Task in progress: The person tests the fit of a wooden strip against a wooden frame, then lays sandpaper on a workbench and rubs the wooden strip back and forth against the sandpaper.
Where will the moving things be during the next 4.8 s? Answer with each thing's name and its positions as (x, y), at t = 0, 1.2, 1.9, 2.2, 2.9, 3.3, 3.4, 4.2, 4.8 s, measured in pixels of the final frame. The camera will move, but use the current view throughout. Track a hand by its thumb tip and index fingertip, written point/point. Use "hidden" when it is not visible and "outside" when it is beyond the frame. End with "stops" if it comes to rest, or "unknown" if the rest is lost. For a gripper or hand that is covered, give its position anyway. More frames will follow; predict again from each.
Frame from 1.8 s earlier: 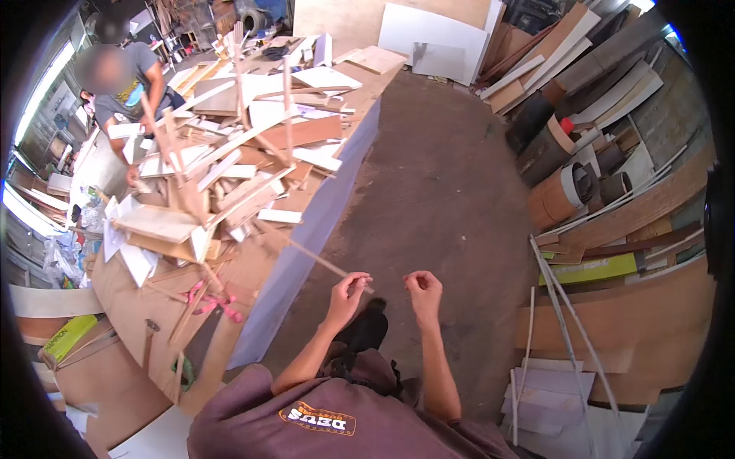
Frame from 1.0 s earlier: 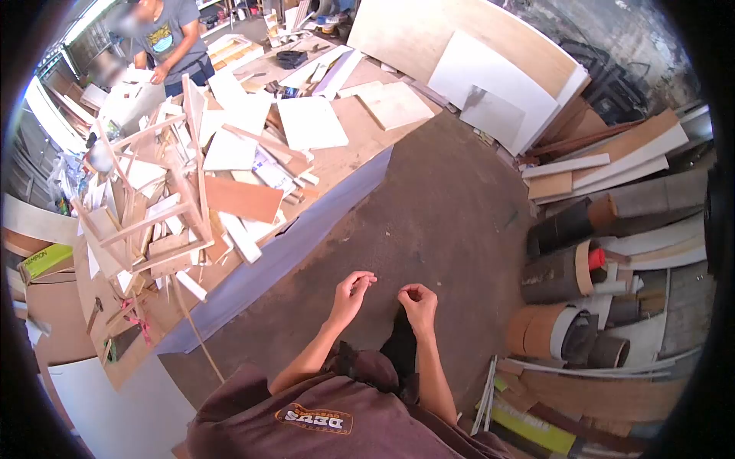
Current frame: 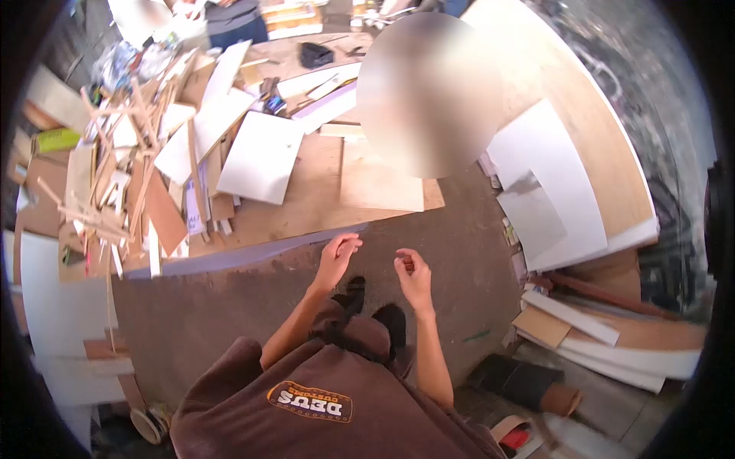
reddish-brown sandpaper roll: hidden (253, 98) (245, 95) (224, 121) (159, 264) (117, 294) (103, 300) (66, 316) (57, 341)
left hand: (354, 240)/(358, 235) (255, 105)/(250, 101) (243, 106)/(242, 104) (221, 135)/(221, 132) (161, 283)/(157, 266) (121, 304)/(119, 297) (105, 310)/(105, 304) (64, 324)/(62, 320) (59, 345)/(57, 341)
right hand: (398, 258)/(400, 252) (260, 95)/(262, 88) (247, 103)/(249, 100) (223, 130)/(226, 126) (167, 284)/(168, 263) (124, 303)/(123, 289) (111, 303)/(109, 291) (71, 305)/(72, 300) (56, 334)/(55, 330)

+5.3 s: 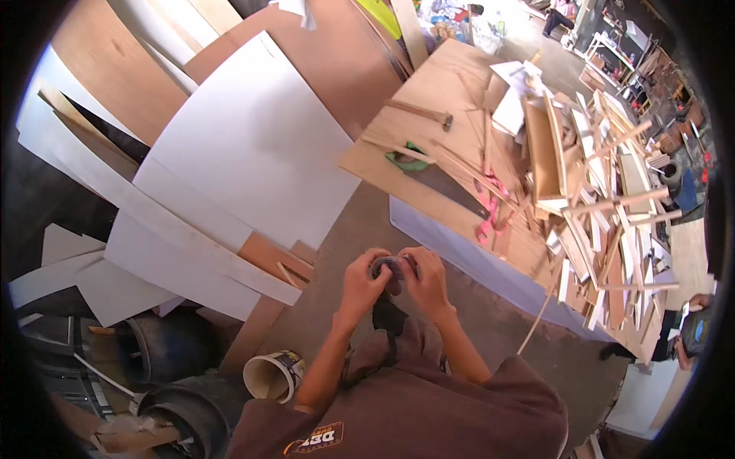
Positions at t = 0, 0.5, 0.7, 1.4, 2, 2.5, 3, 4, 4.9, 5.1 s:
reddish-brown sandpaper roll: (388, 271) (354, 179) (352, 153) (405, 126) (418, 114) (445, 128) (448, 135) stops
thin wooden strip with mitred ends: (397, 149) (397, 149) (397, 149) (397, 149) (397, 149) (397, 149) (397, 149) (408, 149) (446, 90) (453, 85)
left hand: (388, 264)/(384, 257) (353, 161)/(355, 158) (352, 135)/(356, 132) (407, 114)/(413, 113) (421, 103)/(421, 106) (428, 101)/(430, 106) (429, 95)/(431, 101) (386, 135)/(396, 131) (440, 68)/(446, 70) (452, 60)/(457, 63)
right hand: (401, 262)/(403, 258) (357, 161)/(363, 161) (358, 131)/(364, 136) (417, 111)/(412, 117) (412, 107)/(432, 100) (443, 124)/(452, 129) (441, 128)/(452, 132) (396, 154)/(418, 161) (455, 102)/(467, 115) (458, 100)/(470, 117)

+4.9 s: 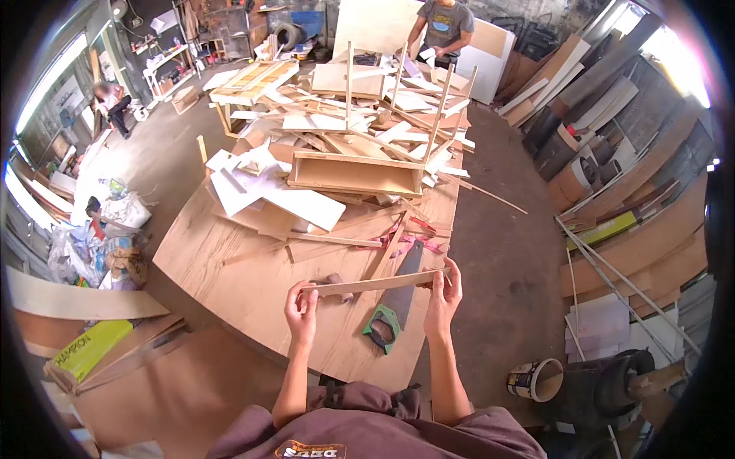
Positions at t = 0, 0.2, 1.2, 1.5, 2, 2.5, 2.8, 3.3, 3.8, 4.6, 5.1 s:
thin wooden strip with mitred ends: (374, 285) (362, 274) (328, 256) (273, 251) (171, 233) (145, 205) (139, 195) (119, 169) (141, 136) (196, 89) (224, 86)
left hand: (315, 292)/(308, 283) (293, 272)/(292, 265) (262, 263)/(255, 249) (216, 262)/(212, 252) (142, 245)/(145, 245) (121, 225)/(119, 223) (118, 214)/(119, 212) (103, 179)/(105, 177) (127, 137)/(129, 139) (185, 92)/(186, 92) (213, 88)/(214, 88)
right hand: (438, 271)/(443, 259) (427, 269)/(437, 256) (393, 262)/(402, 249) (338, 249)/(347, 236) (203, 223)/(211, 214) (173, 193)/(180, 184) (162, 182)/(168, 174) (138, 161)/(144, 157) (159, 133)/(159, 137) (209, 89)/(211, 87) (235, 87)/(237, 85)

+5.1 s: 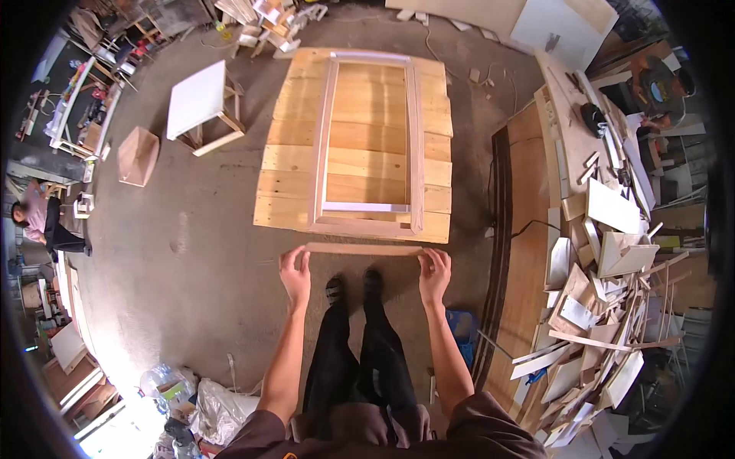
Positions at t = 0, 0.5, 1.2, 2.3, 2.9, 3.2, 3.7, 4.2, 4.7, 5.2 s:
thin wooden strip with mitred ends: (364, 249) (363, 229) (361, 230) (364, 230) (363, 230) (364, 229) (357, 228) (355, 228) (359, 239) (410, 408)
left hand: (309, 255)/(304, 250) (313, 234)/(308, 227) (309, 234)/(307, 227) (388, 238)/(388, 227) (388, 237)/(387, 227) (385, 239)/(381, 216) (309, 237)/(300, 225) (307, 233)/(306, 224) (317, 244)/(306, 227) (363, 388)/(364, 367)
right hand: (423, 257)/(425, 250) (412, 240)/(417, 230) (414, 239)/(416, 230) (415, 239)/(419, 232) (416, 239)/(418, 232) (408, 237)/(421, 221) (332, 237)/(332, 220) (331, 233)/(331, 222) (361, 244)/(362, 231) (399, 405)/(412, 394)

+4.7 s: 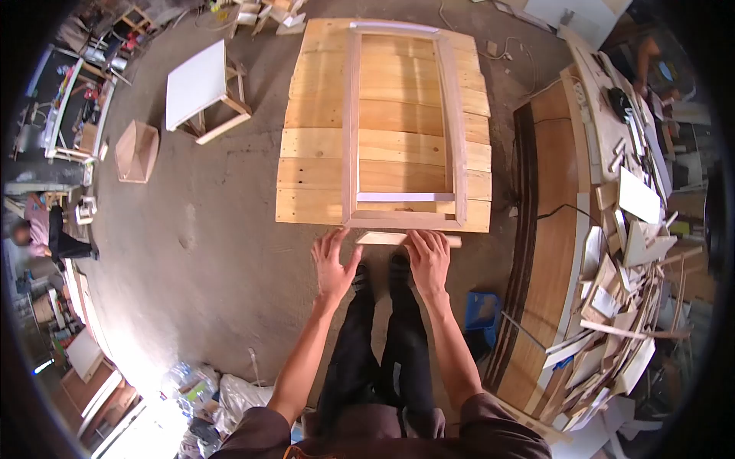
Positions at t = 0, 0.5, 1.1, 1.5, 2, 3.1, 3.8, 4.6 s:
thin wooden strip with mitred ends: (408, 239) (482, 425) outside outside outside outside (594, 431) (603, 405)
left hand: (360, 247)/(347, 229) (448, 421)/(451, 402) outside outside outside outside (589, 438)/(588, 435) (601, 406)/(599, 404)
right hand: (409, 244)/(411, 230) (468, 421)/(486, 413) outside outside outside outside (592, 431)/(594, 428) (601, 401)/(608, 395)

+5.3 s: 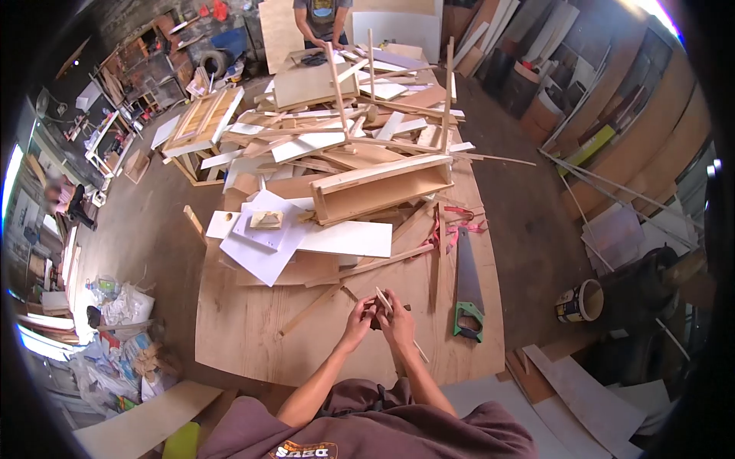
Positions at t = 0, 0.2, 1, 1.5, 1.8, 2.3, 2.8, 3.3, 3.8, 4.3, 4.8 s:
reddish-brown sandpaper roll: (377, 314) (360, 321) (337, 335) (339, 336) (335, 333) (336, 319) (365, 318) (425, 313) (466, 304) (472, 316) (474, 324)
thin wooden strip with mitred ends: (401, 325) (375, 323) (362, 342) (366, 344) (374, 337) (371, 334) (394, 355) (463, 336) (494, 288) (499, 303) (503, 314)
left hand: (374, 305)/(375, 295) (353, 314)/(353, 300) (324, 341)/(320, 318) (327, 339)/(326, 321) (316, 334)/(308, 316) (314, 329)/(313, 318) (349, 326)/(354, 310) (411, 310)/(390, 294) (464, 321)/(452, 302) (468, 323)/(450, 314) (467, 332)/(449, 317)
right hand: (379, 310)/(390, 289) (360, 318)/(369, 296) (344, 341)/(355, 323) (348, 342)/(356, 328) (351, 336)/(364, 331) (352, 337)/(358, 325) (373, 353)/(364, 342) (447, 345)/(438, 340) (482, 297)/(483, 298) (490, 305)/(490, 299) (489, 318)/(489, 316)

